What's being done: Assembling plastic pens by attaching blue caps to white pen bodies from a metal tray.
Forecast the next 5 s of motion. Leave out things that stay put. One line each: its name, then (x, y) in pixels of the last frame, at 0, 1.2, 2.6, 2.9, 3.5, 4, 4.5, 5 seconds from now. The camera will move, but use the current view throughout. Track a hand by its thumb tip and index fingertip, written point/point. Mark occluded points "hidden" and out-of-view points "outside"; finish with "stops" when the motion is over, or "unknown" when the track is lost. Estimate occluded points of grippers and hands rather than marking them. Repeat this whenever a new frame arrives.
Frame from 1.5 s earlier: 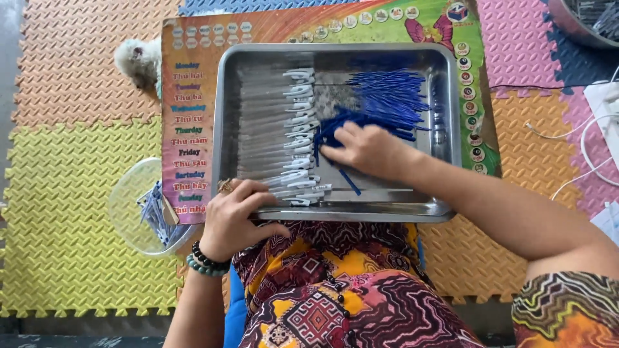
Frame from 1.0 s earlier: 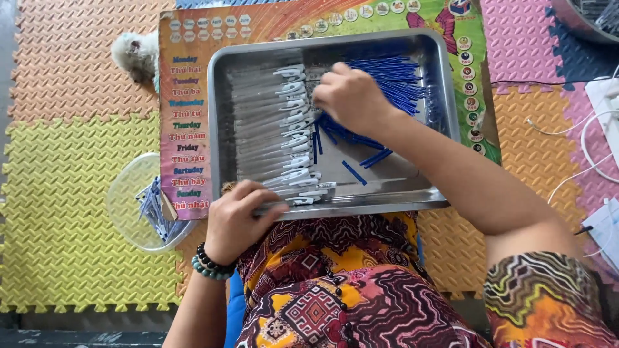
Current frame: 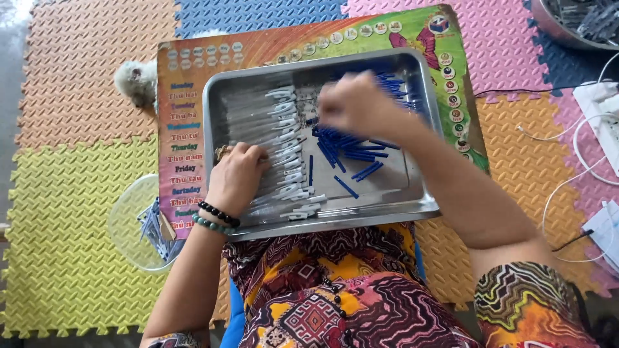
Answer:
clear pen body with white clip: hidden (311, 133) (302, 132) (307, 138) (291, 125) (303, 133) (306, 137) (310, 147)
blue tubular pen cap: hidden hidden hidden hidden hidden (335, 93) (323, 108) (329, 114)
left hand: (268, 165)/(262, 158) (305, 147)/(309, 122) (298, 145)/(303, 120) (302, 153)/(309, 127) (292, 136)/(275, 95) (302, 147)/(296, 107) (304, 152)/(302, 113) (307, 158)/(313, 125)
right hand: (318, 120)/(327, 116) (320, 105)/(316, 99) (342, 91)/(337, 89) (338, 90)/(333, 91) (372, 124)/(373, 120) (340, 103)/(331, 86) (331, 109)/(322, 102) (336, 114)/(333, 115)

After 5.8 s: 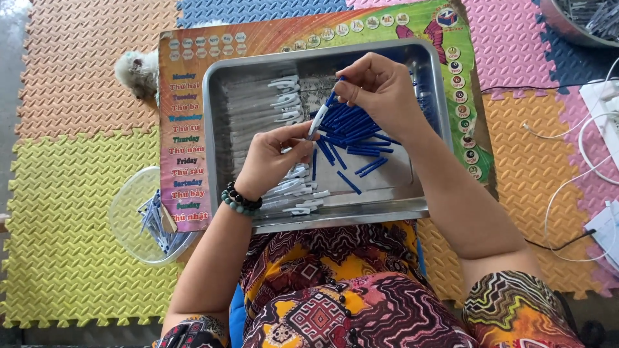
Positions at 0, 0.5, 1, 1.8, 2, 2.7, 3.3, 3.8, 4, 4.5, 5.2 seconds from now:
clear pen body with white clip: (311, 131) (312, 132) (311, 132) (311, 134) (266, 130) hidden hidden hidden hidden hidden hidden
clear pen body with white clip: hidden hidden hidden hidden hidden hidden (276, 151) (307, 137) (307, 138) (308, 141) (297, 132)
left hand: (311, 148)/(315, 125) (310, 148)/(315, 128) (310, 146)/(315, 125) (308, 147)/(314, 127) (275, 141)/(276, 118) (166, 164)/(158, 149) (273, 158)/(275, 151) (305, 148)/(309, 132) (306, 149)/(310, 132) (306, 151)/(311, 135) (296, 144)/(300, 126)
right hand: (336, 92)/(341, 80) (334, 92)/(333, 91) (329, 103)/(331, 103) (329, 103)/(326, 102) (336, 93)/(333, 82) (363, 111)/(368, 107) (345, 93)/(342, 90) (329, 101)/(326, 98) (328, 106)/(324, 104) (328, 117)/(318, 107) (387, 105)/(388, 102)

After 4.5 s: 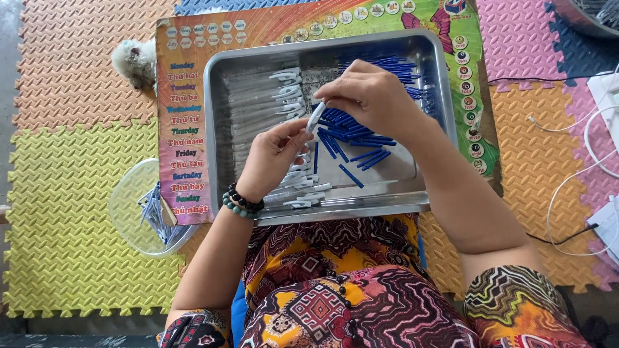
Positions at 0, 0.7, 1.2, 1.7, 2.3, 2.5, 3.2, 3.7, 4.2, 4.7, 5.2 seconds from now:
clear pen body with white clip: (309, 130) (297, 120) (299, 122) (299, 123) (296, 126) (294, 117) (299, 122) (304, 124) stops
left hand: (306, 140)/(312, 123) (296, 132)/(300, 114) (297, 134)/(300, 116) (296, 133)/(301, 118) (293, 129)/(294, 109) (292, 128)/(291, 108) (296, 132)/(302, 115) (299, 135)/(305, 117) stops
right hand: (329, 104)/(319, 94) (390, 92)/(391, 89) (373, 75)/(371, 73) (338, 88)/(332, 86) (373, 95)/(372, 88) (382, 102)/(385, 94) (334, 89)/(330, 87) (332, 81)/(329, 71) (328, 92)/(328, 85) (322, 99)/(326, 95) (321, 101)/(326, 101)

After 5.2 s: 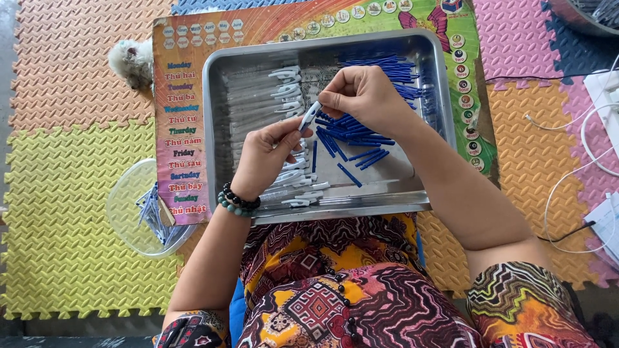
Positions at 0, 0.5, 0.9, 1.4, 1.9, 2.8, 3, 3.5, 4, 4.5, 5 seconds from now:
clear pen body with white clip: (302, 128) (302, 132) (182, 126) hidden hidden hidden hidden hidden hidden hidden hidden
clear pen body with white clip: hidden hidden hidden hidden (275, 157) (303, 124) (305, 125) (303, 123) (295, 114) (294, 119) (297, 122)
thin blue ink refill: hidden hidden hidden hidden hidden hidden hidden hidden hidden (334, 79) (328, 90)
left hand: (298, 137)/(305, 119) (298, 140)/(308, 123) (184, 136)/(178, 114) (138, 165)/(127, 152) (270, 161)/(275, 154) (298, 136)/(301, 121) (299, 136)/(303, 120) (298, 131)/(302, 117) (288, 124)/(293, 106) (288, 130)/(296, 113) (290, 133)/(300, 116)
right hand: (320, 101)/(325, 100) (323, 104)/(323, 97) (342, 86)/(340, 84) (365, 98)/(369, 95) (365, 89)/(369, 93) (327, 92)/(326, 90) (324, 96)/(323, 94) (340, 89)/(336, 81) (378, 101)/(383, 96) (347, 75)/(343, 72) (343, 78)/(339, 76)

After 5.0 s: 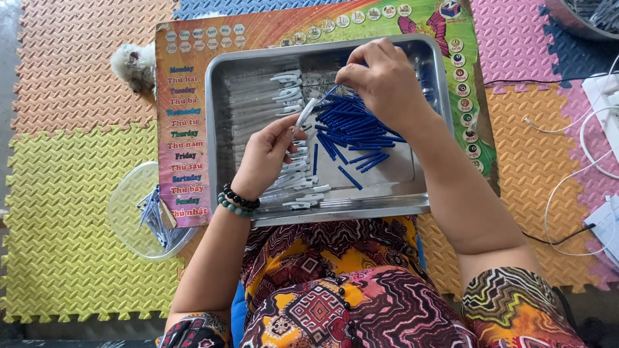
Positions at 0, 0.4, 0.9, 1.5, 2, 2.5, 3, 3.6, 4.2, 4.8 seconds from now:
clear pen body with white clip: (299, 124) (303, 126) (292, 114) (293, 114) (297, 120) (303, 124) (303, 123) (302, 124) (246, 112) hidden
blue tubular pen cap: hidden hidden hidden (328, 74) (324, 89) (325, 90) (322, 93) hidden hidden hidden
left hand: (292, 135)/(302, 118) (295, 136)/(306, 120) (289, 126)/(295, 106) (289, 128)/(296, 109) (291, 133)/(300, 114) (297, 136)/(307, 117) (297, 136)/(307, 116) (293, 134)/(301, 116) (247, 138)/(244, 110) (144, 155)/(132, 139)
right hand: (345, 80)/(340, 79) (337, 85)/(331, 86) (346, 84)/(337, 78) (342, 78)/(337, 72) (335, 83)/(329, 79) (329, 87)/(330, 77) (325, 93)/(320, 85) (322, 93)/(317, 94) (341, 81)/(339, 75) (348, 91)/(353, 90)

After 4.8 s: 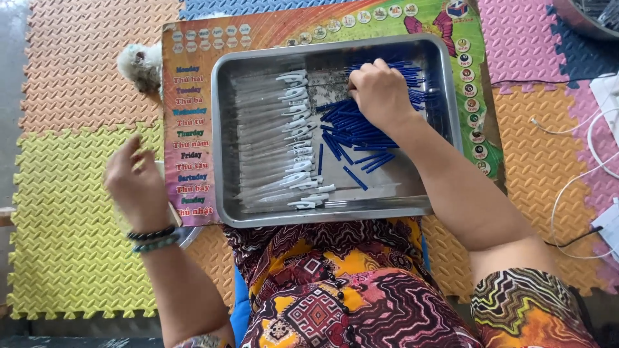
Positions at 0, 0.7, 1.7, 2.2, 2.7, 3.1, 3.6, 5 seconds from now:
left hand: (150, 153)/(138, 136) (293, 134)/(295, 117) (304, 131)/(307, 118) (303, 129)/(304, 113) (299, 129)/(299, 112) (297, 131)/(299, 114) (304, 135)/(307, 117) (303, 135)/(307, 114)
right hand: (353, 89)/(358, 88) (342, 76)/(339, 71) (327, 101)/(321, 96) (361, 83)/(358, 75) (371, 90)/(372, 91) (347, 93)/(343, 91) (336, 88)/(329, 89) (333, 97)/(327, 95)

